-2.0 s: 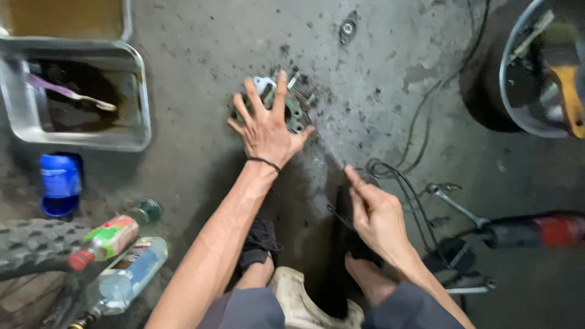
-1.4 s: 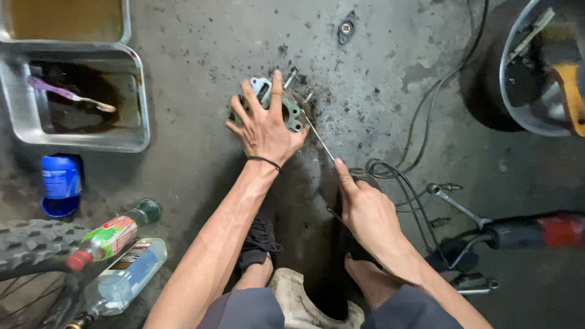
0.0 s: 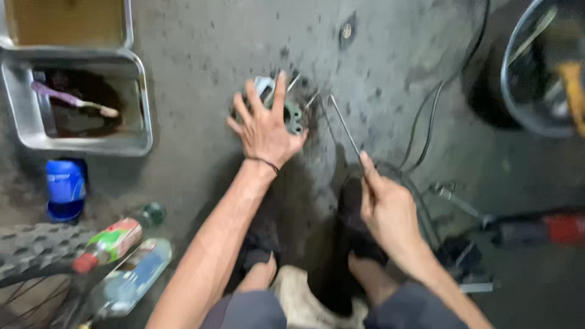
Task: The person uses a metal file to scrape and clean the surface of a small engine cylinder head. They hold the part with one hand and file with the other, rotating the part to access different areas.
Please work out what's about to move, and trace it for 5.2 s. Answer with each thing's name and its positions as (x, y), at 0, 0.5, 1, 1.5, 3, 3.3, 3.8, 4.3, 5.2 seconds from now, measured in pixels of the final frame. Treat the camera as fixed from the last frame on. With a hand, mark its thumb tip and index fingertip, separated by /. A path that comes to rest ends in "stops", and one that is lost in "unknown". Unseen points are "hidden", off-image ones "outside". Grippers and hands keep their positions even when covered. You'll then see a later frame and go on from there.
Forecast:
small metal engine cylinder head: (277, 105) (271, 112) (272, 109) (271, 107) (268, 118) (266, 128) (264, 129) (245, 130) (252, 138)
long thin metal file: (354, 146) (324, 159) (325, 154) (327, 161) (336, 157) (319, 172) (323, 173) (316, 177) (317, 171)
left hand: (297, 137)/(274, 79) (303, 133)/(264, 74) (306, 127)/(260, 74) (305, 121)/(255, 72) (294, 146)/(273, 91) (296, 145)/(260, 99) (286, 149)/(259, 101) (273, 145)/(225, 105) (279, 160)/(236, 113)
right hand: (356, 196)/(350, 164) (333, 188)/(330, 160) (335, 185)/(330, 155) (340, 192)/(335, 158) (356, 178)/(343, 171) (336, 198)/(331, 171) (338, 196)/(330, 180) (336, 198)/(326, 193) (351, 190)/(331, 177)

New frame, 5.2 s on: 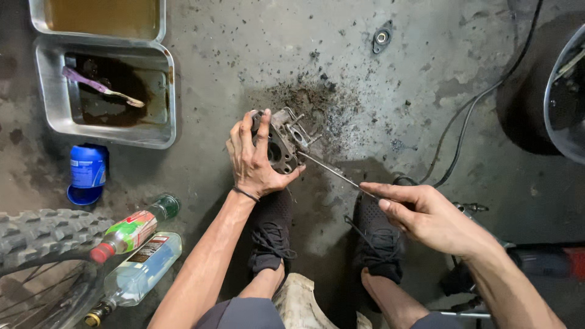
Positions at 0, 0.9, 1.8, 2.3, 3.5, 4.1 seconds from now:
small metal engine cylinder head: (281, 140) (280, 138) (284, 133) (288, 137) (288, 123) (286, 128)
long thin metal file: (346, 179) (343, 170) (326, 167) (342, 181) (336, 178) (344, 171)
left hand: (305, 164)/(268, 113) (310, 159)/(275, 109) (311, 162)/(287, 104) (311, 157)/(284, 104) (315, 147)/(283, 99) (315, 151)/(283, 102)
right hand: (380, 203)/(358, 187) (371, 201)/(354, 180) (350, 206)/(339, 175) (362, 213)/(350, 186) (354, 212)/(347, 187) (356, 201)/(350, 181)

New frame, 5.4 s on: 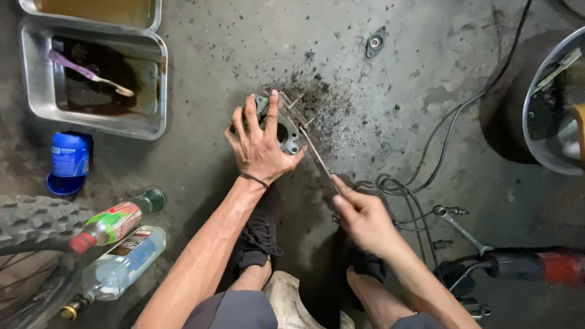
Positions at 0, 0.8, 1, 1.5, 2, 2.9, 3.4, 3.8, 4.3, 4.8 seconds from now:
small metal engine cylinder head: (277, 123) (275, 122) (273, 122) (272, 124) (271, 117) (267, 107) (266, 111) (265, 109) (272, 111) (270, 116)
long thin metal file: (325, 170) (327, 176) (326, 168) (306, 144) (343, 152) (325, 159) (320, 153) (320, 143) (315, 143) (315, 151)
left hand: (302, 147)/(274, 97) (305, 143)/(271, 95) (305, 142)/(270, 95) (304, 145)/(268, 95) (301, 150)/(272, 95) (286, 147)/(269, 81) (269, 154)/(284, 91) (266, 156)/(285, 96) (286, 150)/(279, 85) (275, 156)/(283, 95)
right hand: (335, 203)/(329, 179) (336, 200)/(328, 180) (338, 191)/(330, 171) (324, 182)/(320, 150) (360, 191)/(355, 166) (354, 188)/(340, 162) (371, 185)/(335, 147) (374, 180)/(347, 155) (337, 178)/(328, 154) (368, 176)/(327, 144)

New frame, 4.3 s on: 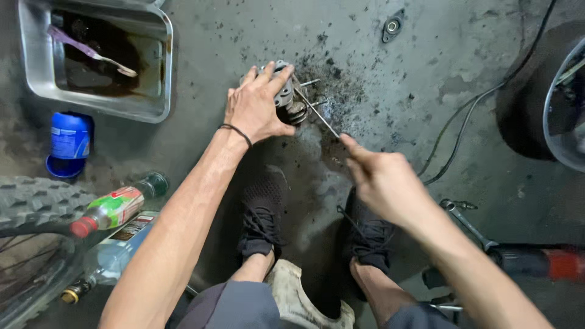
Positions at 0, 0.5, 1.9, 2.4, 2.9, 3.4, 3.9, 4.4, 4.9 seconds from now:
long thin metal file: (330, 129) (332, 137) (325, 157) (342, 163) (344, 153) (344, 150) (341, 157) (348, 168) (347, 149)
left hand: (296, 135)/(292, 65) (285, 141)/(297, 76) (285, 144)/(297, 75) (286, 136)/(304, 80) (284, 141)/(284, 79) (280, 135)/(282, 89) (273, 140)/(285, 84) (315, 136)/(262, 80) (308, 121)/(266, 58)
right hand: (351, 166)/(342, 141) (388, 165)/(344, 130) (362, 205)/(340, 159) (362, 194)/(347, 159) (372, 187)/(357, 158) (381, 179)/(363, 153) (367, 189)/(353, 167) (357, 191)/(354, 193) (361, 164)/(376, 182)

